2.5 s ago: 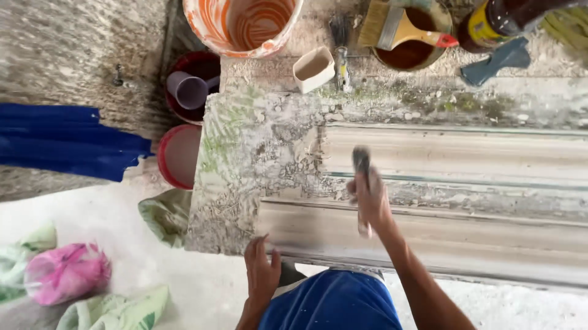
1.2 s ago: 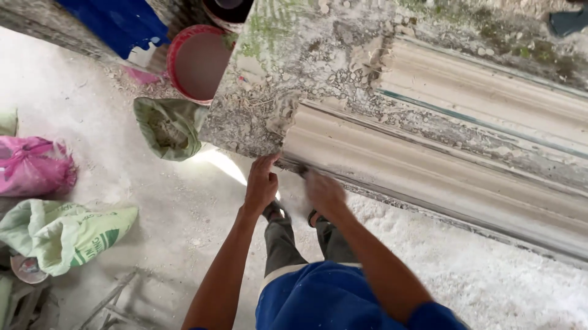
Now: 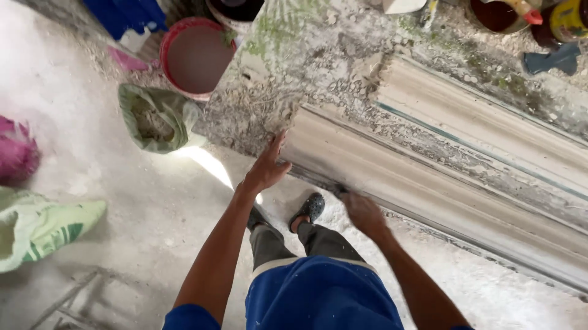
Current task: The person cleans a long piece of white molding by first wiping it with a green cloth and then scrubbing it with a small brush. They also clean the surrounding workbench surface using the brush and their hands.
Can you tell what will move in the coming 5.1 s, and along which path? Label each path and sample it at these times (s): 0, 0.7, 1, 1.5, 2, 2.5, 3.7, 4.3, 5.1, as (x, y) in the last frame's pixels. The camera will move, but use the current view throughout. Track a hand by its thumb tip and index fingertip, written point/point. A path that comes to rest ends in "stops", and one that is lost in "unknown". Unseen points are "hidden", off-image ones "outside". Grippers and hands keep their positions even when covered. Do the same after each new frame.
small dark-tipped scraping tool with a pale handle: (350, 199) (290, 174) (294, 179) (268, 162) (277, 161) (269, 155) (275, 160) (283, 156) (283, 138)
left hand: (290, 166)/(282, 128) (282, 150)/(286, 126) (276, 137)/(285, 121) (279, 133)/(281, 132) (284, 134)/(285, 135) (282, 133)/(287, 134) (265, 138)/(273, 135) (276, 126)/(286, 121) (286, 118)/(284, 119)
right hand: (347, 202)/(346, 198) (290, 178)/(295, 171) (285, 178)/(293, 172) (272, 153)/(275, 158) (275, 157)/(281, 159) (275, 144)/(279, 149) (276, 144)/(283, 149) (283, 144)/(293, 141) (277, 133)/(284, 135)

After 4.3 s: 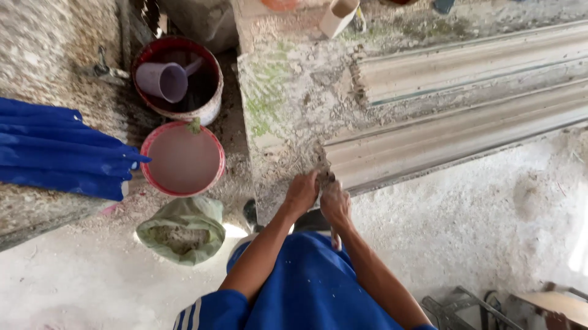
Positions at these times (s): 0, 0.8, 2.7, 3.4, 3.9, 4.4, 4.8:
small dark-tipped scraping tool with a pale handle: (333, 202) (317, 189) (405, 237) (395, 225) (388, 215) (336, 196) (340, 194)
right hand: (325, 193)/(329, 185) (312, 189)/(315, 186) (405, 238)/(407, 232) unknown

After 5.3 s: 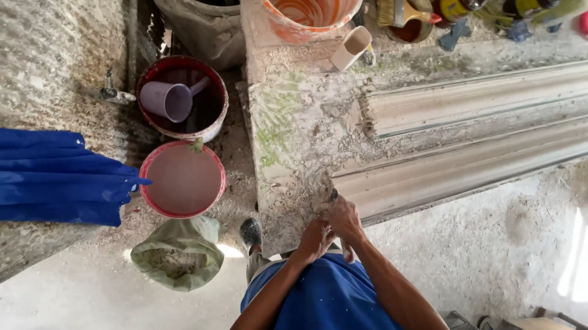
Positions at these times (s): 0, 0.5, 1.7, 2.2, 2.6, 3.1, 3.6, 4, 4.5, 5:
small dark-tipped scraping tool with a pale handle: (339, 215) (340, 198) (328, 229) (327, 235) (316, 239) (295, 236) (288, 216) (283, 235) (296, 215) (312, 231)
left hand: (334, 231)/(337, 225) (338, 230)/(337, 227) (336, 187)/(340, 190) (345, 183)/(343, 185) (310, 152)/(310, 148) (275, 189)/(271, 170) (267, 181)/(271, 165) (265, 172)/(273, 161) (278, 163)/(270, 147) (288, 168)/(285, 158)
right hand: (330, 206)/(336, 205) (331, 191)/(336, 192) (322, 231)/(323, 215) (320, 226)/(324, 205) (308, 239)/(311, 220) (291, 230)/(292, 215) (283, 217)/(283, 203) (279, 230)/(280, 210) (287, 202)/(290, 193) (304, 238)/(303, 216)

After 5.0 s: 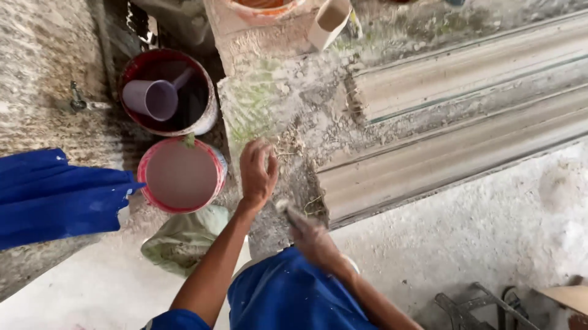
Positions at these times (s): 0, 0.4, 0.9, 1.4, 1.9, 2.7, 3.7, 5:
small dark-tipped scraping tool with a pale handle: (301, 223) (347, 240) (379, 162) (372, 127) (368, 127) hidden (369, 145) (350, 97)
left hand: (273, 155)/(269, 145) (309, 194)/(303, 187) (324, 162)/(317, 156) (354, 96)/(357, 91) (365, 76)/(362, 80) (393, 79)/(388, 83) (386, 84)/(391, 78) (364, 56)/(362, 63)
right hand: (293, 231)/(292, 206) (338, 242)/(337, 225) (375, 150)/(377, 148) (369, 122)/(370, 130) (359, 133)/(367, 123) (360, 105)/(361, 108) (362, 140)/(363, 128) (344, 104)/(344, 95)

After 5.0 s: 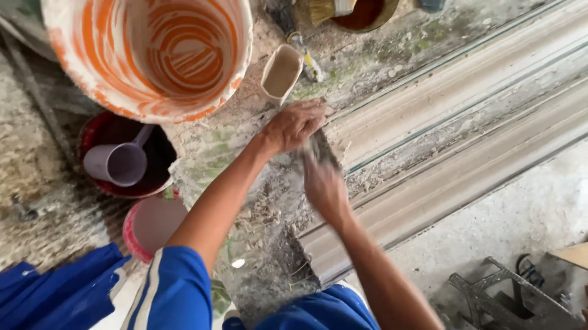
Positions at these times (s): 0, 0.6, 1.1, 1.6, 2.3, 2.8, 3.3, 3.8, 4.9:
small dark-tipped scraping tool with a pale handle: (314, 160) (363, 140) (384, 93) (395, 75) (389, 72) (371, 94) (384, 186) (408, 169) (373, 195)
left hand: (320, 119)/(323, 114) (305, 138)/(306, 129) (301, 138)/(297, 111) (301, 142)/(293, 110) (298, 141)/(294, 109) (302, 135)/(297, 105) (309, 150)/(309, 121) (250, 240)/(246, 225) (295, 265)/(280, 246)
right hand: (309, 172)/(308, 158) (360, 143)/(338, 134) (378, 99)/(357, 100) (376, 85)/(353, 91) (373, 94)/(355, 95) (365, 102)/(357, 98) (371, 191)/(366, 172) (407, 172)/(382, 164) (364, 212)/(353, 198)

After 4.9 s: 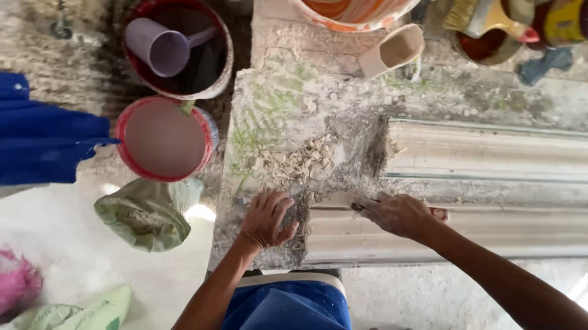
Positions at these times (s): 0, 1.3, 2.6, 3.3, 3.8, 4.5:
small dark-tipped scraping tool with a pale handle: (384, 209) (339, 210) (391, 208) (331, 206) (327, 187) (382, 245)
left hand: (294, 226)/(290, 204) (294, 213)/(284, 197) (291, 212)/(274, 188) (291, 208)/(275, 182) (288, 205)/(262, 182) (315, 184)/(314, 172)
right hand: (370, 218)/(363, 204) (353, 214)/(334, 213) (380, 213)/(367, 201) (336, 217)/(325, 208) (338, 196)/(320, 192) (373, 246)/(378, 222)

